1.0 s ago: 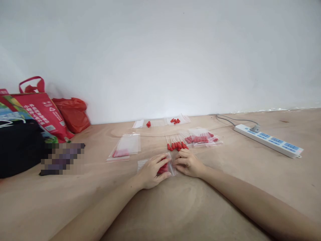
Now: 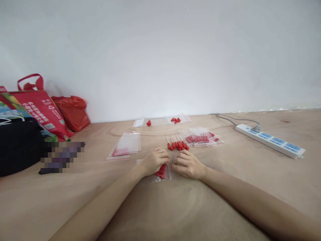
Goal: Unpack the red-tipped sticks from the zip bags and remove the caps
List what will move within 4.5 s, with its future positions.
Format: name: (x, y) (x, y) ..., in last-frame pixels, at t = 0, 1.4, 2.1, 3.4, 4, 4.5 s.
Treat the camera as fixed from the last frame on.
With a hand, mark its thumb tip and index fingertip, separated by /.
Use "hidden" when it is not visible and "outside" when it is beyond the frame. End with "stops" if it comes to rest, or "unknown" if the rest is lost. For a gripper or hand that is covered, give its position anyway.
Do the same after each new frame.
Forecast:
bunch of red-tipped sticks: hidden hidden (162, 162) (164, 164) (165, 165) (174, 164)
left hand: (169, 161)/(168, 165) (170, 165)/(166, 170) (158, 176)/(163, 159) stops
right hand: (174, 168)/(173, 169) (171, 167)/(174, 171) (174, 168)/(168, 169) (167, 167)/(169, 167) (171, 173)/(165, 165) (178, 171)/(173, 164)

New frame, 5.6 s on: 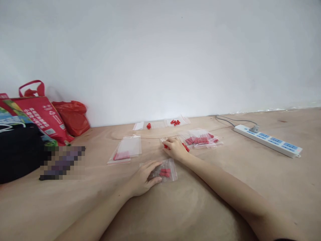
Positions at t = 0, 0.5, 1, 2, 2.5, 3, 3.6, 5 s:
red-tipped stick: hidden hidden (147, 145) (147, 145) (147, 145) (147, 145) (148, 141) (157, 150)
bunch of red-tipped sticks: (165, 173) (164, 173) (165, 173) (170, 170) (178, 166) (190, 140) (165, 147) (163, 148)
left hand: (161, 179)/(164, 163) (161, 179)/(163, 163) (160, 178)/(163, 163) (161, 179)/(163, 163) (161, 178)/(163, 163) (159, 175)/(162, 162) (145, 146)/(150, 144) (159, 159)/(160, 158)
right hand: (164, 149)/(163, 147) (165, 149)/(165, 146) (169, 180)/(170, 171) (173, 172)/(174, 170) (176, 171)/(176, 169) (193, 136)/(190, 132) (162, 143)/(158, 143) (171, 165)/(173, 159)

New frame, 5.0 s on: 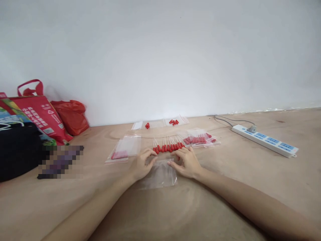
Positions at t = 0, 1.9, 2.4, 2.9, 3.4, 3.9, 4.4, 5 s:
clear zip bag: (158, 175) (130, 147) stops
clear zip bag: (118, 154) (117, 154) (106, 161) (127, 168) (158, 178) (159, 174) (158, 174) (158, 177)
bunch of red-tipped sticks: hidden hidden (112, 161) (134, 165) (164, 172) (163, 167) (163, 170) hidden
bunch of red-tipped sticks: hidden hidden (103, 165) (128, 172) (163, 183) (165, 176) hidden hidden
left hand: (156, 158)/(158, 157) (116, 148)/(112, 150) (97, 161)/(98, 158) unknown
right hand: (168, 164)/(170, 159) (169, 172)/(169, 171) (169, 172)/(168, 170) (168, 173)/(169, 171) (176, 169)/(173, 168) (173, 170)/(178, 174) (175, 174)/(171, 175) (176, 176)/(172, 176)

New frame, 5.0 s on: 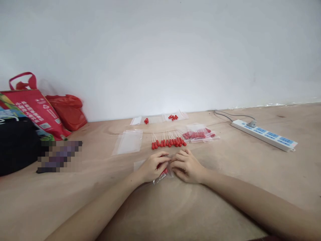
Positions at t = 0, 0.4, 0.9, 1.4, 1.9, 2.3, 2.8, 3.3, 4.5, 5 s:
clear zip bag: (156, 171) (156, 172) (155, 171) (154, 172) (153, 176) (151, 180) (150, 179) (153, 179) (159, 172) (160, 170)
bunch of red-tipped sticks: hidden hidden hidden hidden hidden hidden hidden (163, 173) (163, 164) (164, 164)
left hand: (167, 163)/(173, 163) (167, 163)/(173, 164) (167, 163)/(171, 167) (166, 162)/(171, 165) (165, 163)/(171, 166) (165, 162)/(170, 166) (164, 164)/(165, 168) (168, 165)/(169, 169) (157, 184)/(160, 162) (158, 179)/(161, 160)
right hand: (174, 170)/(170, 170) (173, 167)/(171, 169) (175, 165)/(172, 167) (173, 165)/(171, 167) (178, 164)/(172, 166) (179, 163)/(173, 165) (173, 168)/(172, 169) (174, 168)/(173, 171) (174, 165)/(172, 168) (172, 175)/(165, 159)

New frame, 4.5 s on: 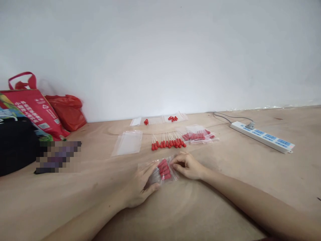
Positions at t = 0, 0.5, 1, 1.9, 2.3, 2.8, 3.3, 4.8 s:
bunch of red-tipped sticks: (166, 174) (166, 174) (166, 172) (173, 163) (190, 138) (162, 138) (160, 144) hidden
bunch of red-tipped sticks: (163, 165) (164, 165) (164, 164) (163, 163) (162, 163) (162, 163) (163, 163) (170, 169)
left hand: (157, 186)/(159, 163) (157, 181)/(160, 161) (157, 179)/(160, 161) (156, 177)/(159, 161) (155, 179)/(159, 163) (155, 180)/(159, 164) (156, 180)/(159, 164) (154, 175)/(160, 166)
right hand: (174, 166)/(172, 169) (172, 176)/(165, 160) (169, 184)/(170, 169) (173, 171)/(172, 160) (190, 140)/(191, 136) (163, 139)/(158, 137) (157, 148)/(155, 142) (171, 175)/(174, 172)

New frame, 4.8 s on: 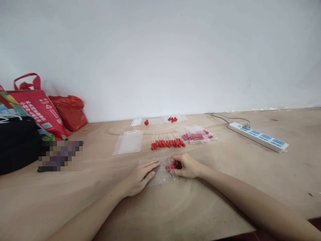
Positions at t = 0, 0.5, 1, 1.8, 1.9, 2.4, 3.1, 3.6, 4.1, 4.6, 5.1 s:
clear zip bag: (159, 171) (159, 169) (156, 167) (151, 174) (150, 174) (148, 176) (126, 147) stops
clear zip bag: (196, 134) (196, 134) (196, 134) (196, 134) (196, 134) (195, 134) (198, 134) (165, 172) (163, 174) stops
bunch of red-tipped sticks: (171, 167) (180, 165) (191, 137) (168, 138) (167, 139) hidden hidden hidden hidden hidden hidden
left hand: (155, 173)/(161, 164) (157, 182)/(161, 165) (153, 171)/(154, 165) (143, 166)/(142, 162) (143, 167)/(142, 162) (138, 168)/(138, 164) (123, 150)/(121, 146) (133, 149)/(135, 145) (160, 182)/(164, 166) (164, 165)/(169, 159) (168, 163)/(171, 167)
right hand: (171, 173)/(174, 170) (184, 171)/(182, 167) (193, 139)/(192, 136) (164, 140)/(165, 137) (163, 141)/(166, 138) (197, 134)/(201, 132) (210, 130)/(208, 128) (173, 154)/(176, 150) (176, 165)/(177, 152) (171, 171)/(176, 151) (170, 171)/(174, 152)

